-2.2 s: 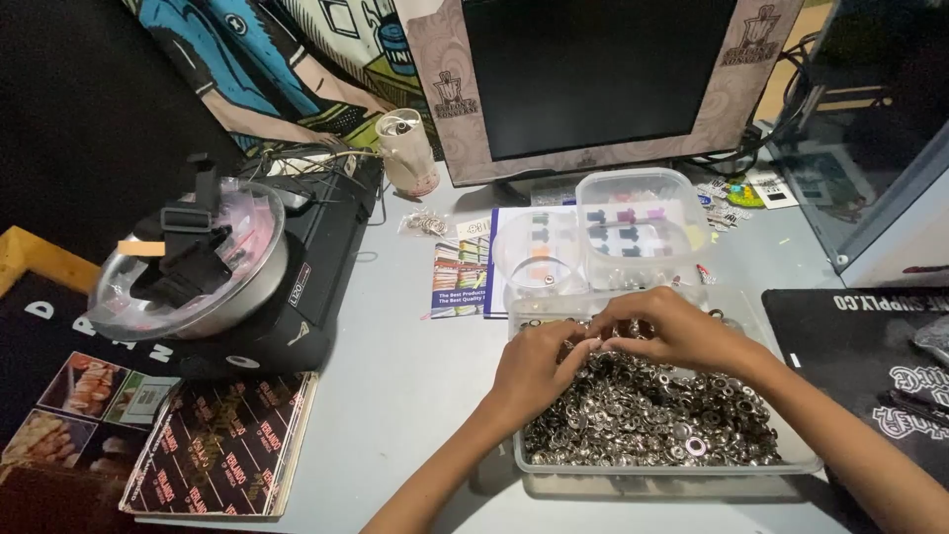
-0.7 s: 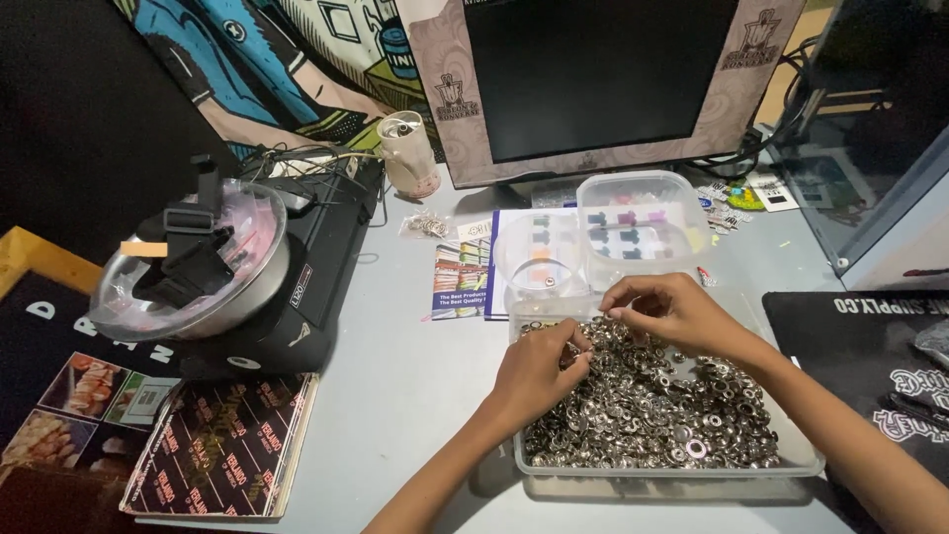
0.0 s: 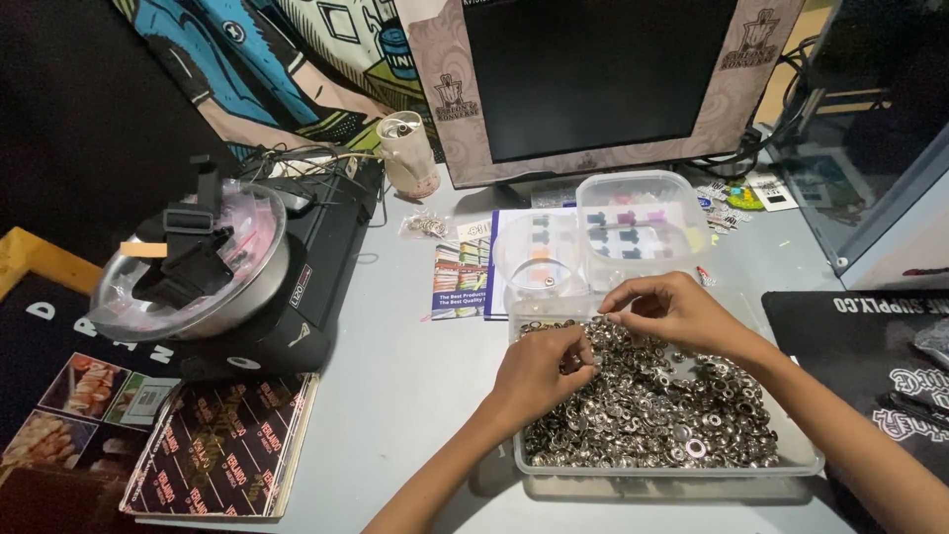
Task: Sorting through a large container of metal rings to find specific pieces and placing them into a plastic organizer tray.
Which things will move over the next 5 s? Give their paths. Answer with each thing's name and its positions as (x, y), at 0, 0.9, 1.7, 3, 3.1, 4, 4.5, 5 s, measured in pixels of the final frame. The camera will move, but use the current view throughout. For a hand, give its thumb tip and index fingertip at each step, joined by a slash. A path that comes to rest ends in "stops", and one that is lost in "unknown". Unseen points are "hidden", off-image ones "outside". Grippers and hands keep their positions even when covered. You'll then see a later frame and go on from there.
small silver metal ring: (601, 311) (565, 261) hidden hidden hidden hidden hidden hidden
left hand: (588, 371)/(586, 361) (562, 380)/(592, 360) (574, 384)/(592, 372) (569, 367)/(576, 360) (571, 367)/(577, 359) (577, 366)/(578, 359) (579, 367)/(581, 353) (587, 361)/(584, 354)
right hand: (616, 324)/(603, 316) (576, 262)/(568, 252) (598, 324)/(594, 322) (673, 335)/(665, 338) (665, 334)/(651, 337) (664, 336)/(657, 334) (611, 357)/(601, 352) (598, 351)/(590, 345)

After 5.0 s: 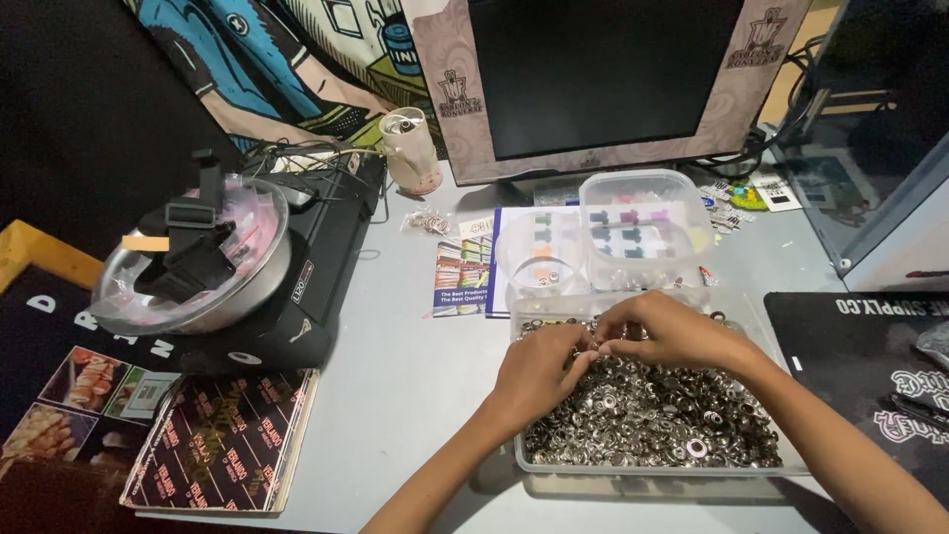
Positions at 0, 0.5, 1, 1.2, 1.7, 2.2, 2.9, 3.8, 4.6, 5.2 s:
small silver metal ring: (598, 349) (624, 286) (655, 252) (656, 252) hidden hidden hidden hidden hidden hidden
small silver metal ring: hidden hidden hidden hidden hidden hidden (594, 368) (593, 337) stops
left hand: (590, 359)/(587, 353) (579, 354)/(572, 343) (574, 376)/(586, 358) (574, 375)/(589, 356) (555, 358)/(578, 344) (565, 359)/(579, 350) (587, 372)/(583, 352) (586, 343)/(580, 334) (596, 344)/(593, 335) (588, 338)/(584, 333)
right hand: (601, 349)/(593, 343) (621, 286)/(627, 282) (664, 256)/(667, 256) (662, 259)/(663, 257) (596, 373)/(598, 369) (621, 401)/(616, 399) (591, 378)/(593, 371) (605, 333)/(583, 320) (604, 342)/(599, 327) (602, 341)/(591, 324)

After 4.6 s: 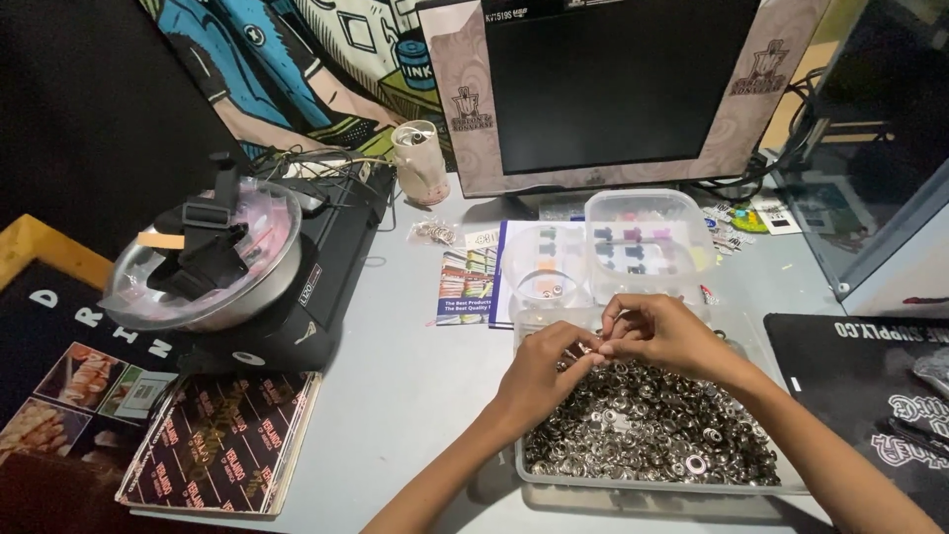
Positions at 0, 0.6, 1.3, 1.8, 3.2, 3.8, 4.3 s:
small silver metal ring: (599, 349) (594, 349) (596, 306) (580, 294) hidden hidden hidden
left hand: (599, 356)/(596, 347) (591, 350)/(587, 346) (586, 394)/(581, 373) (575, 388)/(583, 371) (555, 346)/(569, 335) stops
right hand: (607, 354)/(602, 340) (605, 353)/(595, 337) (601, 310)/(596, 303) (588, 305)/(581, 285) (610, 413)/(573, 403) (638, 368)/(611, 362) (585, 441)/(572, 443)

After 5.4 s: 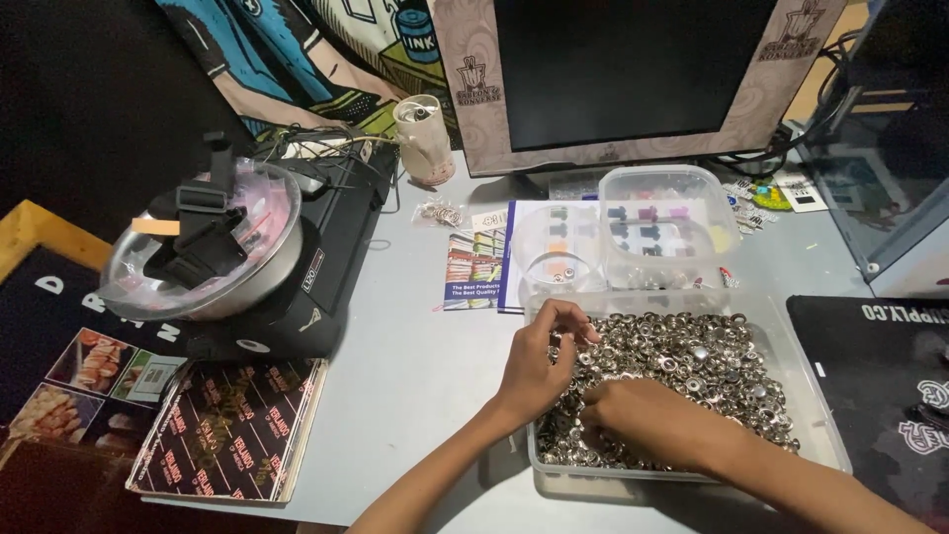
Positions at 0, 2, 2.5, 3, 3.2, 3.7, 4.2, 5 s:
right hand: (609, 436)/(605, 442) (676, 347)/(672, 339) (653, 358)/(653, 355) (638, 322)/(638, 322) (643, 330)/(637, 324) (635, 343)/(638, 348) (634, 385)/(627, 367) (648, 381)/(645, 372)

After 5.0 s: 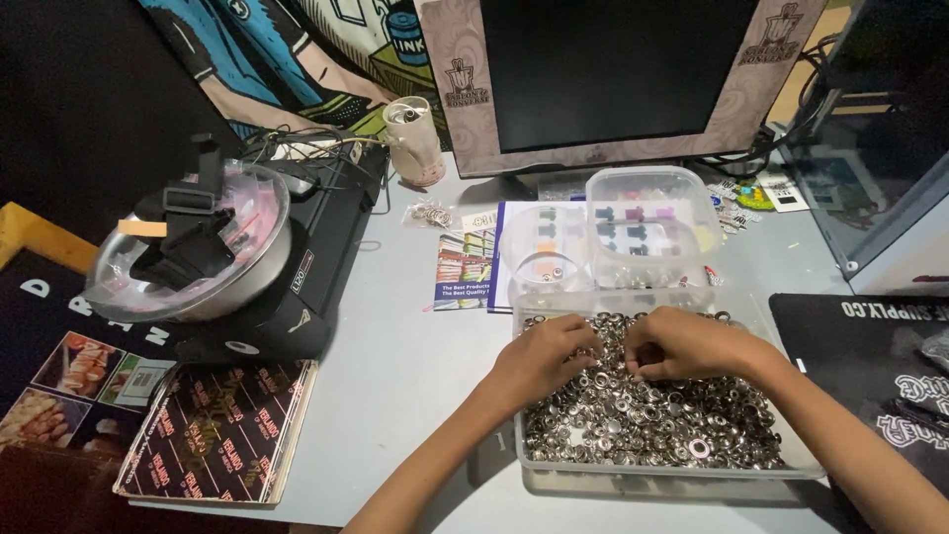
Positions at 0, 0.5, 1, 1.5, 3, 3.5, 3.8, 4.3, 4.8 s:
small silver metal ring: (630, 368) (607, 351) (605, 352) (553, 291) hidden hidden hidden hidden hidden
left hand: (589, 365)/(594, 353) (595, 363)/(599, 348) (599, 358)/(592, 347) (557, 293)/(555, 291) (572, 363)/(585, 344) (573, 365)/(582, 353) (571, 357)/(584, 348) (576, 364)/(586, 349) (581, 368)/(585, 354)
right hand: (636, 379)/(633, 370) (614, 348)/(605, 341) (612, 352)/(603, 346) (612, 349)/(606, 340) (632, 352)/(619, 341) (629, 385)/(625, 375) (624, 391)/(614, 381) (626, 400)/(620, 390) (634, 404)/(630, 393)

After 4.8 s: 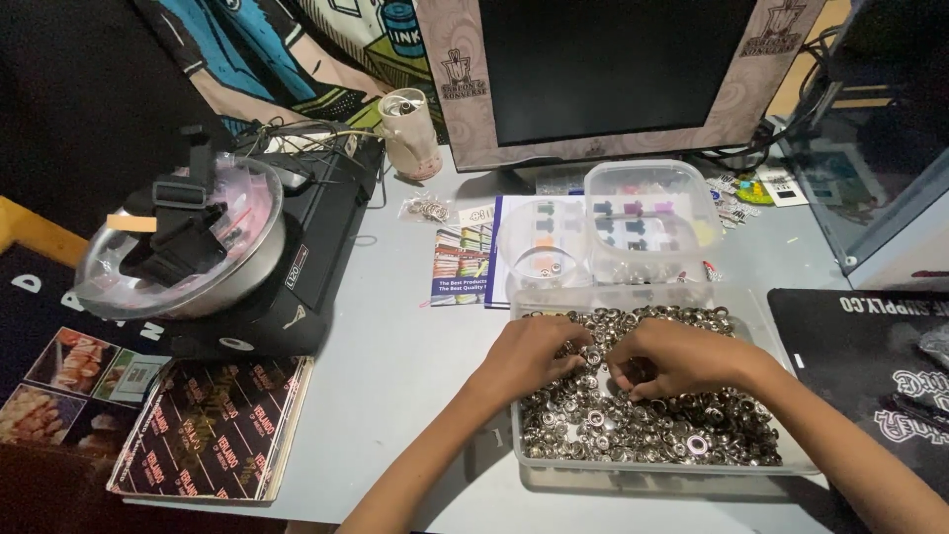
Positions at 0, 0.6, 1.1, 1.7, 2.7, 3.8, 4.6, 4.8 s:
small silver metal ring: hidden hidden (620, 393) (599, 343) (561, 282) hidden hidden hidden
left hand: (578, 364)/(583, 350) (577, 364)/(585, 348) (580, 364)/(587, 348) (594, 351)/(592, 343) (551, 287)/(565, 282) (593, 407)/(605, 368) (571, 366)/(590, 353) (575, 367)/(590, 353)
right hand: (632, 400)/(628, 390) (628, 404)/(624, 386) (622, 392)/(617, 383) (605, 342)/(598, 341) (632, 330)/(628, 328) (686, 375)/(662, 351) (611, 358)/(599, 339) (618, 403)/(613, 391)

